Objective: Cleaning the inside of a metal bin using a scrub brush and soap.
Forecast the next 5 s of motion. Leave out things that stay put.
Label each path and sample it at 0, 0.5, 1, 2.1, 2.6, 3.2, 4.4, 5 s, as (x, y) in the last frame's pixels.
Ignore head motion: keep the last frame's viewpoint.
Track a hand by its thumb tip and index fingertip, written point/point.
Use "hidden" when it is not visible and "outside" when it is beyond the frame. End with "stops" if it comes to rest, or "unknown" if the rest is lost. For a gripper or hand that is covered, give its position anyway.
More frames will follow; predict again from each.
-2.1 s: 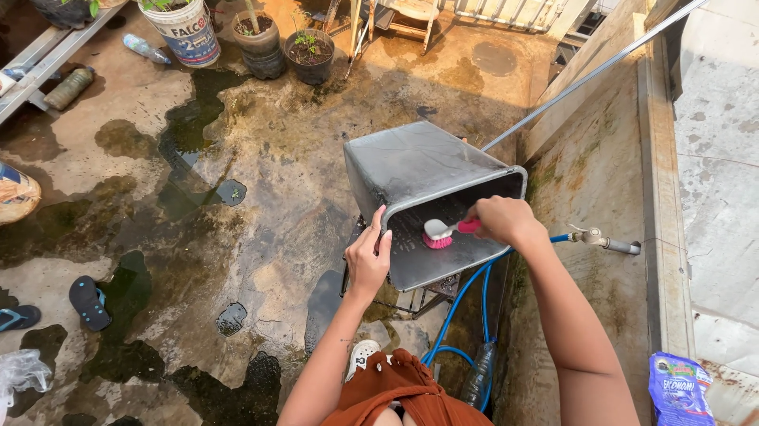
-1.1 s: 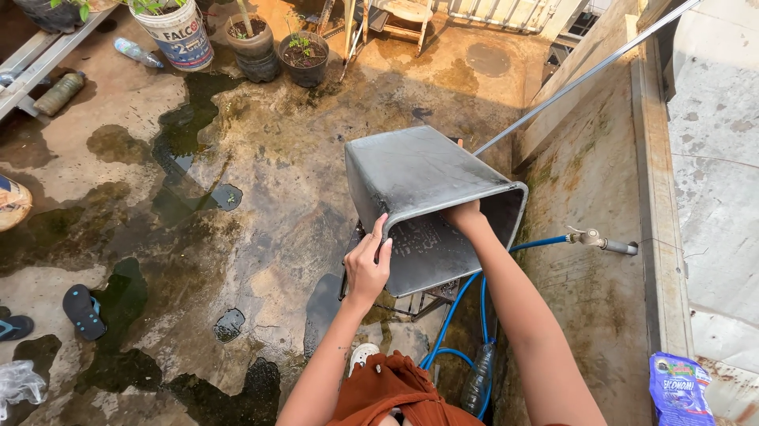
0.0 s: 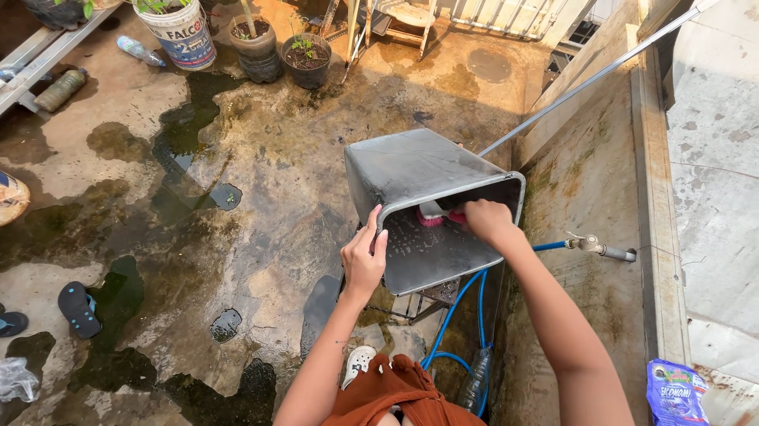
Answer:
pink and white scrub brush: (441, 215) (459, 221) (479, 227) hidden hidden (404, 199) (469, 220) (414, 207)
left hand: (382, 231)/(377, 205) (392, 235)/(389, 209) (386, 229)/(381, 202) (380, 225)/(374, 199) (379, 221)/(371, 195) (374, 220)/(366, 193) (368, 184)/(360, 156) (366, 204)/(358, 178)
right hand: (465, 227)/(465, 215) (449, 203)/(451, 200) (502, 239)/(493, 226) (424, 177)/(431, 154) (402, 177)/(406, 158) (417, 191)/(420, 180) (495, 225)/(488, 217) (428, 211)/(428, 210)

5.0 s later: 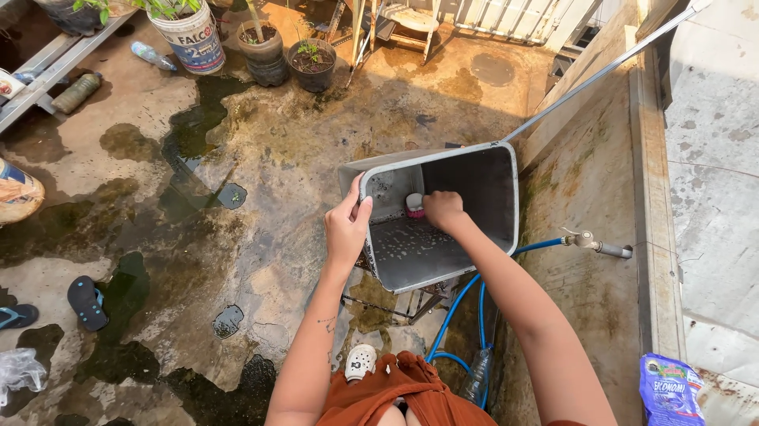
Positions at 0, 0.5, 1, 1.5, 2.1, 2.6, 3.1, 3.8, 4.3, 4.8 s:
pink and white scrub brush: (419, 206) (426, 200) (390, 212) (386, 190) (384, 185) (388, 181) (392, 189) (397, 192) (403, 178) (402, 193)
left hand: (369, 199)/(361, 174) (365, 207)/(357, 180) (362, 209)/(353, 182) (349, 198)/(343, 172) (344, 193)/(341, 168) (348, 189)/(344, 165) (353, 188)/(348, 165) stops
right hand: (432, 210)/(432, 209) (434, 204)/(435, 204) (417, 210)/(404, 208) (411, 199)/(398, 192) (415, 193)/(402, 185) (420, 197)/(417, 198) (427, 197)/(413, 186) (428, 195)/(421, 194) (435, 192)/(429, 191) (430, 201)/(421, 189)

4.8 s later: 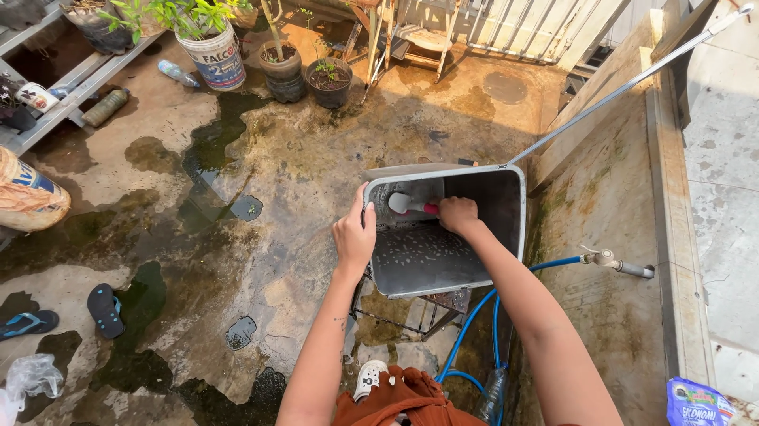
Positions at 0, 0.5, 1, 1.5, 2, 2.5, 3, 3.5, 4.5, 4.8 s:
pink and white scrub brush: (413, 206) (426, 190) (413, 198) (395, 203) (400, 203) (416, 205) (423, 201) (411, 210) (419, 208) (398, 215)
left hand: (369, 204)/(364, 181) (374, 206)/(367, 181) (369, 206)/(364, 182) (367, 205)/(363, 179) (372, 208)/(369, 184) (374, 214)/(368, 190) (383, 215)/(374, 191) stops
right hand: (440, 214)/(431, 203) (441, 204)/(445, 199) (433, 217)/(432, 204) (419, 215)/(413, 198) (426, 218)/(426, 221) (435, 222)/(435, 215) (434, 215)/(439, 214) (431, 220)/(436, 218) (429, 217)/(433, 219) (416, 227)/(416, 222)

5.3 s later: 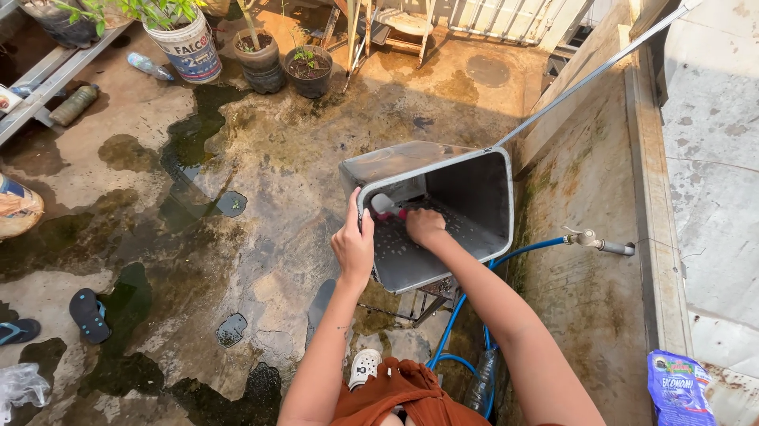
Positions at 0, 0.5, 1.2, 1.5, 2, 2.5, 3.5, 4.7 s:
pink and white scrub brush: (391, 209) (400, 207) (432, 188) (413, 194) (425, 196) (423, 195) (390, 193) (398, 190)
right hand: (413, 219)/(414, 219) (419, 216)/(419, 215) (437, 189)/(441, 187) (427, 201)/(428, 200) (441, 202)/(441, 200) (436, 204)/(437, 201) (393, 200)/(396, 191) (399, 201)/(404, 191)

